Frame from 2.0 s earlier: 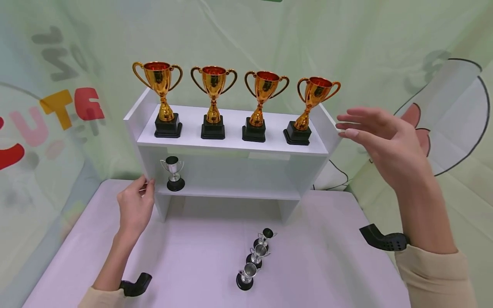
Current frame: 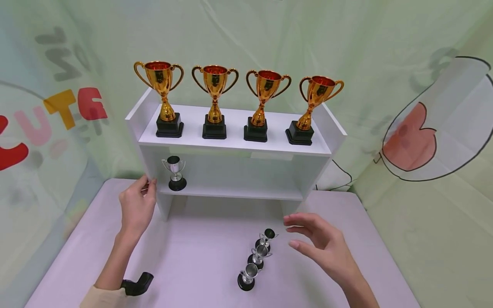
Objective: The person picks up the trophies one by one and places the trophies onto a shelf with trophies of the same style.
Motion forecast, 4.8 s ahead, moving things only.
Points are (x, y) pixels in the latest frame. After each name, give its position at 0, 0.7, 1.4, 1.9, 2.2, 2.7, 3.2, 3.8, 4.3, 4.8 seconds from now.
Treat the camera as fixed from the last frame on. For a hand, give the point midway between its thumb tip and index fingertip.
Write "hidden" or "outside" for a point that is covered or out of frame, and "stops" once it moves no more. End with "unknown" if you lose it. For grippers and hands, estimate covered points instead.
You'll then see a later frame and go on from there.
right hand: (303, 230) (291, 244) (275, 259) (268, 267) (264, 268) (261, 267) (259, 269) stops

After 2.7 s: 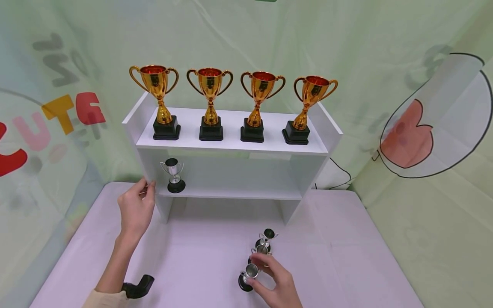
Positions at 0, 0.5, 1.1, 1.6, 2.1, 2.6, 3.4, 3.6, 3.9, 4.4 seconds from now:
small silver trophy with black base: (248, 276) (248, 276) (248, 275) (248, 276) (249, 277) (247, 275) (240, 265) (239, 258) (238, 249) (236, 237)
right hand: (261, 267) (259, 269) (257, 271) (257, 271) (258, 271) (256, 270) (250, 260) (249, 253) (248, 244) (246, 233)

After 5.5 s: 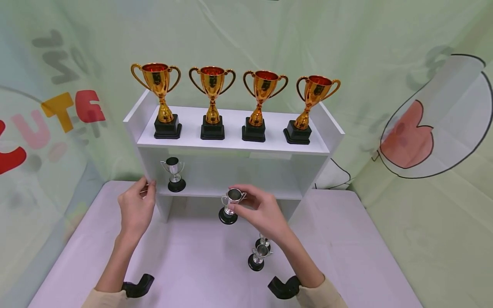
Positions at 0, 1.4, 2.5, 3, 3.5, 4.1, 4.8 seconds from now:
small silver trophy with black base: (231, 205) (214, 183) (213, 177) stops
right hand: (241, 199) (222, 173) (222, 168) (223, 168) (230, 169) (246, 181) (258, 214)

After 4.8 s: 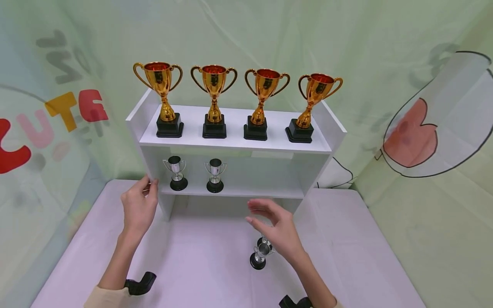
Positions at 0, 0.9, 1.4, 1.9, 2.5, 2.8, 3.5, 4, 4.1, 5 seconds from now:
small silver trophy with black base: (260, 255) (260, 255) (260, 255) (260, 255) (260, 255) (260, 255) (261, 257) (259, 256) (259, 256) (260, 239)
right hand: (260, 213) (274, 238) (276, 243) (275, 247) (273, 250) (272, 251) (272, 251) (271, 251) (271, 250) (273, 232)

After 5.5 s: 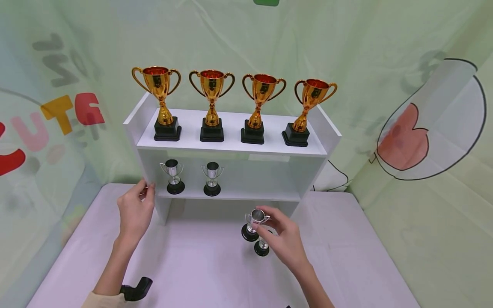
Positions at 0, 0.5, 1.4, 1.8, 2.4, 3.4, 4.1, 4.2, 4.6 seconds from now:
small silver trophy with black base: (253, 224) (252, 211) (244, 191) (241, 185) (238, 181) stops
right hand: (266, 218) (263, 204) (256, 182) (252, 176) (249, 171) (252, 172) (265, 179) (266, 181) (273, 192)

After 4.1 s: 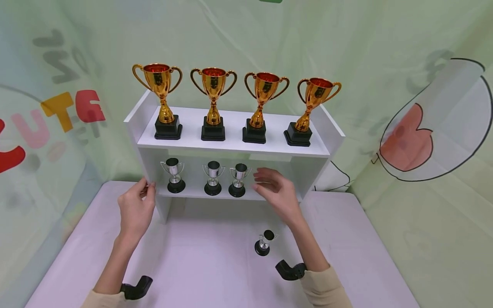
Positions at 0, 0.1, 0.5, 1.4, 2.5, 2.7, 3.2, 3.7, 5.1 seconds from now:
small silver trophy with black base: (265, 242) (265, 242) (265, 242) (265, 242) (265, 242) (265, 242) (265, 242) (265, 242) (272, 225)
right hand: (266, 178) (267, 180) (275, 192) (279, 223) (276, 233) (276, 234) (277, 235) (277, 235) (283, 217)

